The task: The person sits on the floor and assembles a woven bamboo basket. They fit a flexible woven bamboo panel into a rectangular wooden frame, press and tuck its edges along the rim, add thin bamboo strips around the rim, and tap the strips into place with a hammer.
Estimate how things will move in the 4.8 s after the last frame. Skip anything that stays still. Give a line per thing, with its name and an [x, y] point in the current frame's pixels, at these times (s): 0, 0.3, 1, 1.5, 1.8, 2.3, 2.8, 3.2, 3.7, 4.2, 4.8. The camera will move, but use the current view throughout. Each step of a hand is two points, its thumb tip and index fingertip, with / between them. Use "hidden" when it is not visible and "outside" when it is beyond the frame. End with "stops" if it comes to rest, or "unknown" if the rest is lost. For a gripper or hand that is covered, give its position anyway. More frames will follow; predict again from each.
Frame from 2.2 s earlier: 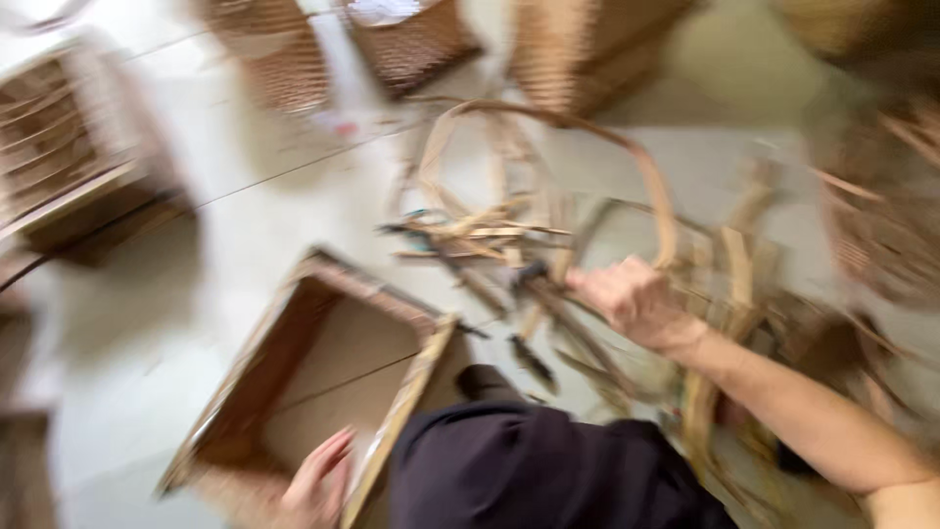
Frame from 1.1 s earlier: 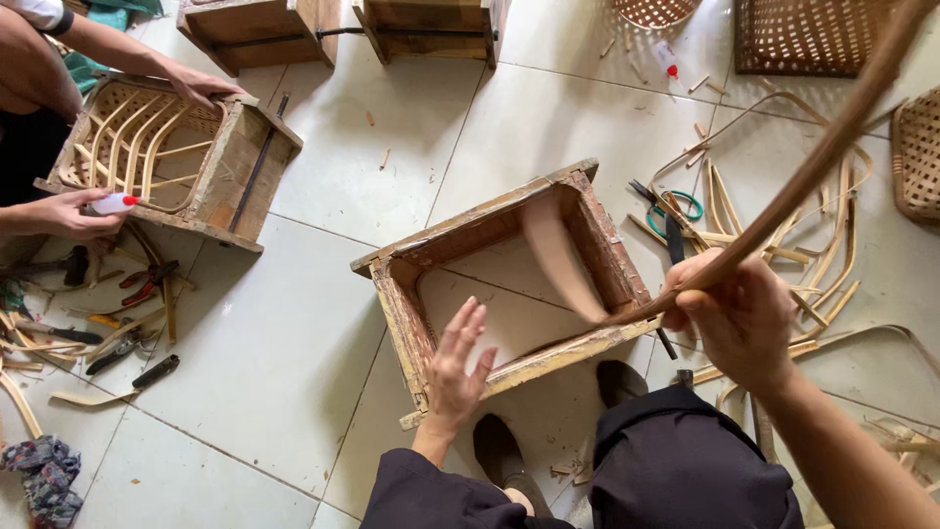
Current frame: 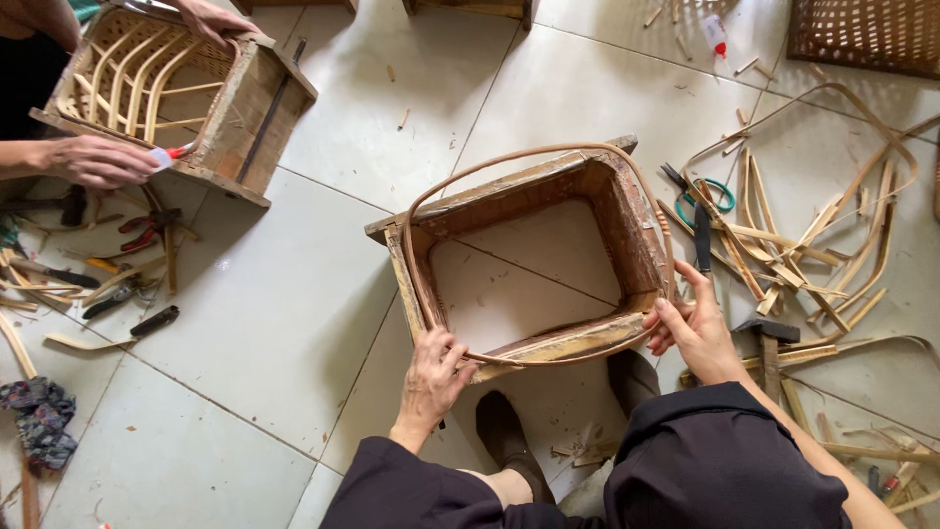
bent bamboo rim hoop: [536, 253] [520, 250] [517, 263] [517, 262] [515, 264] [511, 281] [510, 298] [510, 289] [513, 286] [515, 295] [505, 296]
rectangular wooden frame: [526, 267] [526, 267] [526, 267] [526, 267] [526, 267] [526, 267] [511, 286] [508, 294] [520, 301] [522, 310] [510, 309]
left hand: [474, 370]/[461, 346] [471, 391]/[451, 344] [472, 391]/[454, 359] [478, 393]/[451, 358] [473, 389]/[452, 364] [470, 399]/[450, 376] [479, 423]/[450, 404] [483, 421]/[458, 399] [445, 386]/[442, 375] [405, 291]/[387, 297] [486, 234]/[489, 232]
right hand: [663, 303]/[674, 266] [634, 275]/[647, 228] [645, 294]/[650, 250] [645, 296]/[647, 248] [637, 299]/[633, 262] [644, 346]/[634, 327] [649, 352]/[653, 347] [671, 351]/[659, 336] [515, 212]/[491, 200] [526, 241]/[501, 227] [517, 239]/[501, 225]

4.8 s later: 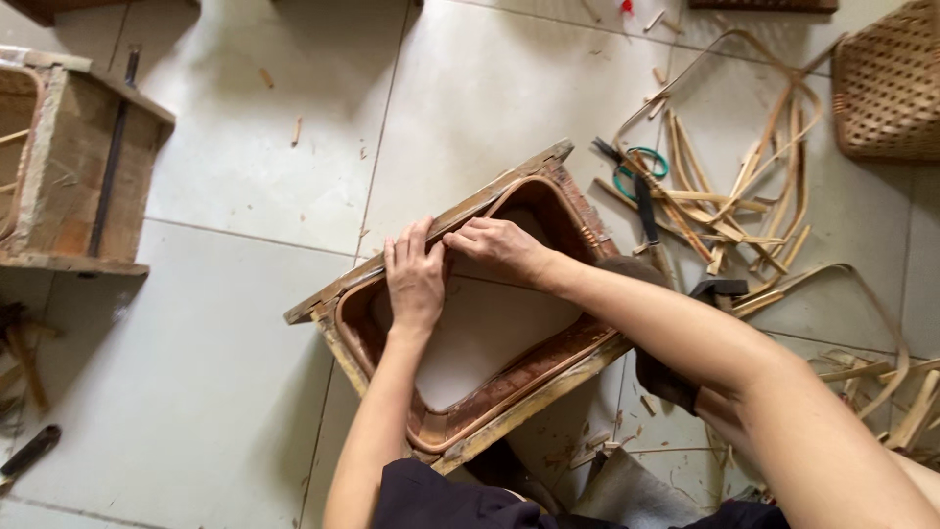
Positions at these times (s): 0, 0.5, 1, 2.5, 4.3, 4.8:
bent bamboo rim hoop: [470, 313] [472, 313] [473, 319] [487, 286] [494, 285] [502, 290]
rectangular wooden frame: [467, 312] [469, 309] [470, 310] [489, 294] [497, 286] [503, 292]
left hand: [434, 249]/[436, 246] [450, 261]/[442, 260] [451, 241]/[434, 226] [364, 323]/[330, 298] [493, 428]/[477, 393] outside
right hand: [469, 247]/[448, 236] [563, 209]/[541, 171] [627, 239]/[607, 208] [449, 232]/[439, 225] [594, 365]/[563, 338] unknown

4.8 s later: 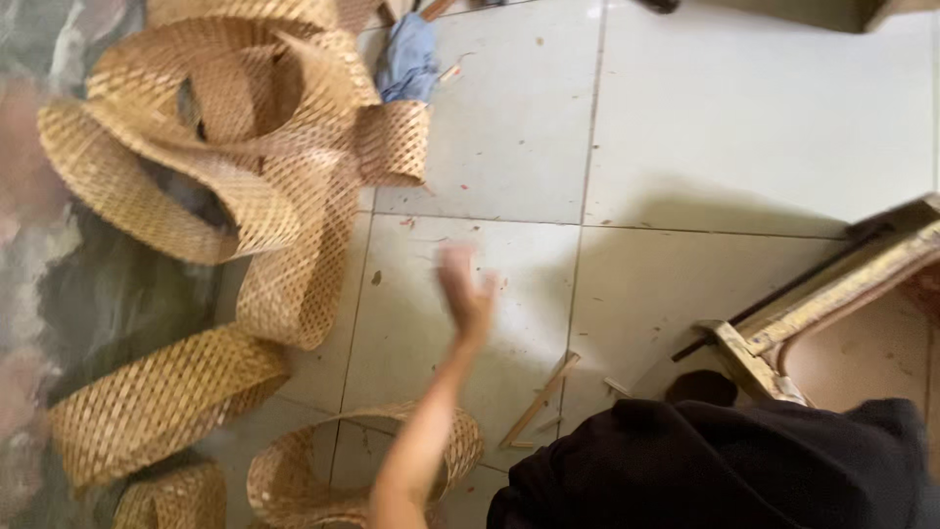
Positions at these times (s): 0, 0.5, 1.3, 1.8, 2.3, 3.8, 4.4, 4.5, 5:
woven bamboo band loop: [364, 463] [364, 463] [589, 234] outside outside outside outside outside outside
woven bamboo band loop: hidden outside [533, 300] [826, 423] stops
left hand: [496, 274]/[472, 249] [336, 439]/[349, 398] [553, 126]/[551, 128] outside outside outside [872, 298]/[859, 250] [931, 344]/[916, 279] [912, 383]/[857, 317]

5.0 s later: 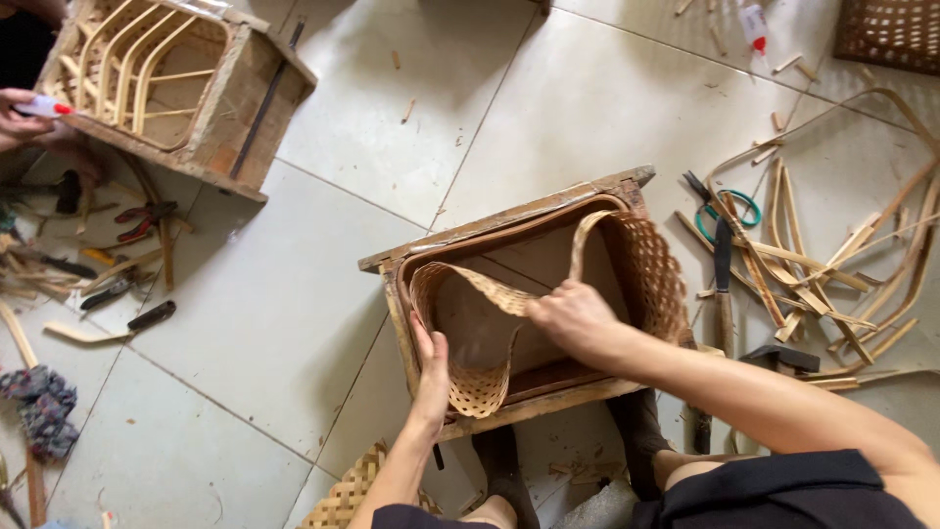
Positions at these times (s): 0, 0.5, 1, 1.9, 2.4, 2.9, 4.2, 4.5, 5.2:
left hand: [436, 333]/[410, 315] [443, 307]/[416, 311] [498, 315]/[489, 285] [517, 302]/[514, 298] [512, 306]/[500, 275] [418, 282]/[400, 238] [479, 422]/[459, 369] [537, 382]/[539, 341] [557, 342]/[560, 322]
right hand: [552, 312]/[549, 311] [527, 314]/[531, 310] [518, 306]/[520, 299] [636, 306]/[628, 266] [611, 302]/[618, 272] [520, 277]/[499, 254] [542, 318]/[536, 299] [610, 249]/[604, 227] [623, 215]/[610, 170]

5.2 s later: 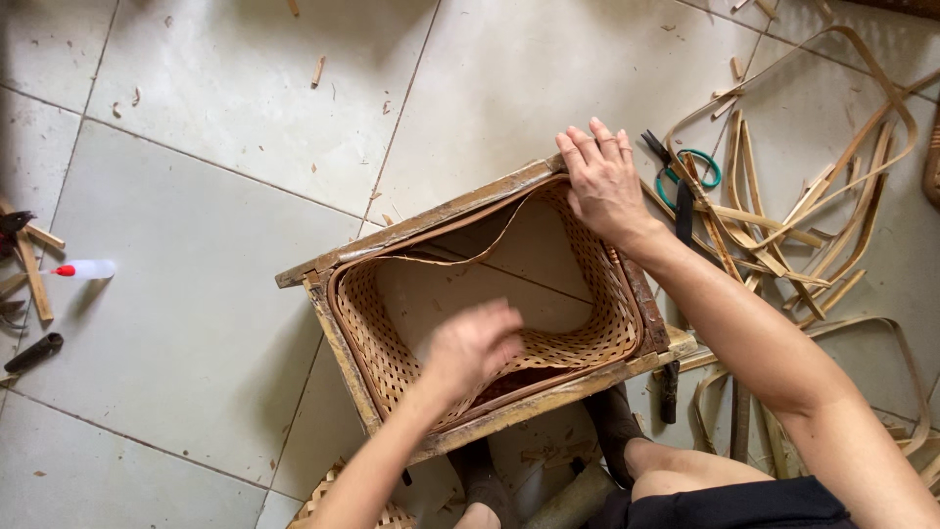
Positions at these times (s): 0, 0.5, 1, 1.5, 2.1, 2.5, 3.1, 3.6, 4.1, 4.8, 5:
left hand: [517, 336]/[519, 313] [451, 218]/[451, 212] [362, 288]/[303, 242] [350, 287]/[319, 245] [349, 274]/[332, 259] [345, 273]/[338, 269] [436, 277]/[434, 258] [441, 240]/[439, 235] outside [540, 427]/[530, 383] [539, 421]/[536, 370]
right hand: [578, 185]/[562, 134] [580, 194]/[566, 128] [447, 280]/[441, 250] [459, 254]/[453, 251] [466, 224]/[455, 215] [466, 220]/[457, 214] [550, 192]/[546, 163] [572, 186]/[561, 176] [587, 197]/[581, 176] [603, 406]/[572, 355] [558, 375]/[548, 345]

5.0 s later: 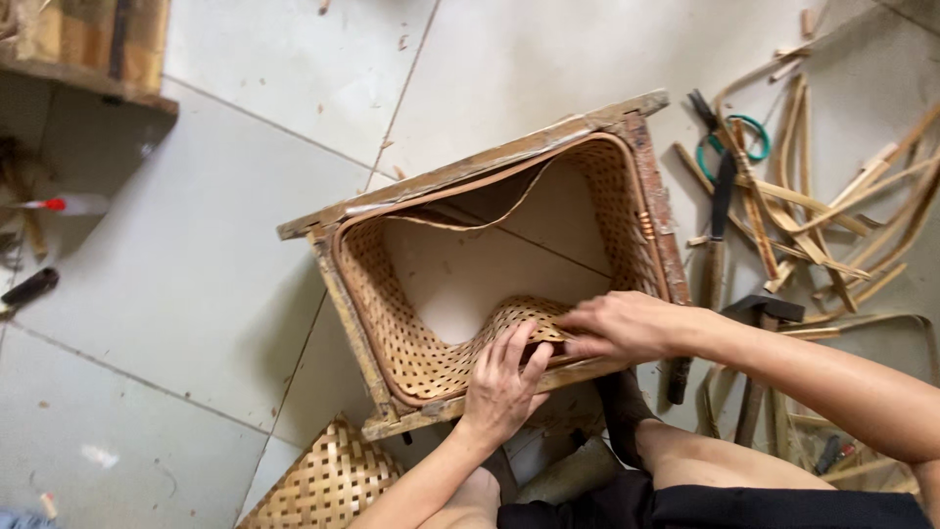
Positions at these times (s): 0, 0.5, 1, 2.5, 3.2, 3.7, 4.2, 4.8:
left hand: [545, 393]/[548, 344] [549, 394]/[541, 338] [490, 231]/[480, 239] [535, 398]/[536, 345] [511, 226]/[473, 141] [524, 372]/[520, 337] [518, 340]/[533, 318] [529, 266]/[507, 194]
right hand: [571, 351]/[562, 317] [546, 269]/[524, 252] [604, 177]/[604, 88] [515, 355]/[493, 336] [481, 249]/[462, 243] [551, 367]/[540, 341] [594, 377]/[596, 323] [653, 369]/[656, 321]

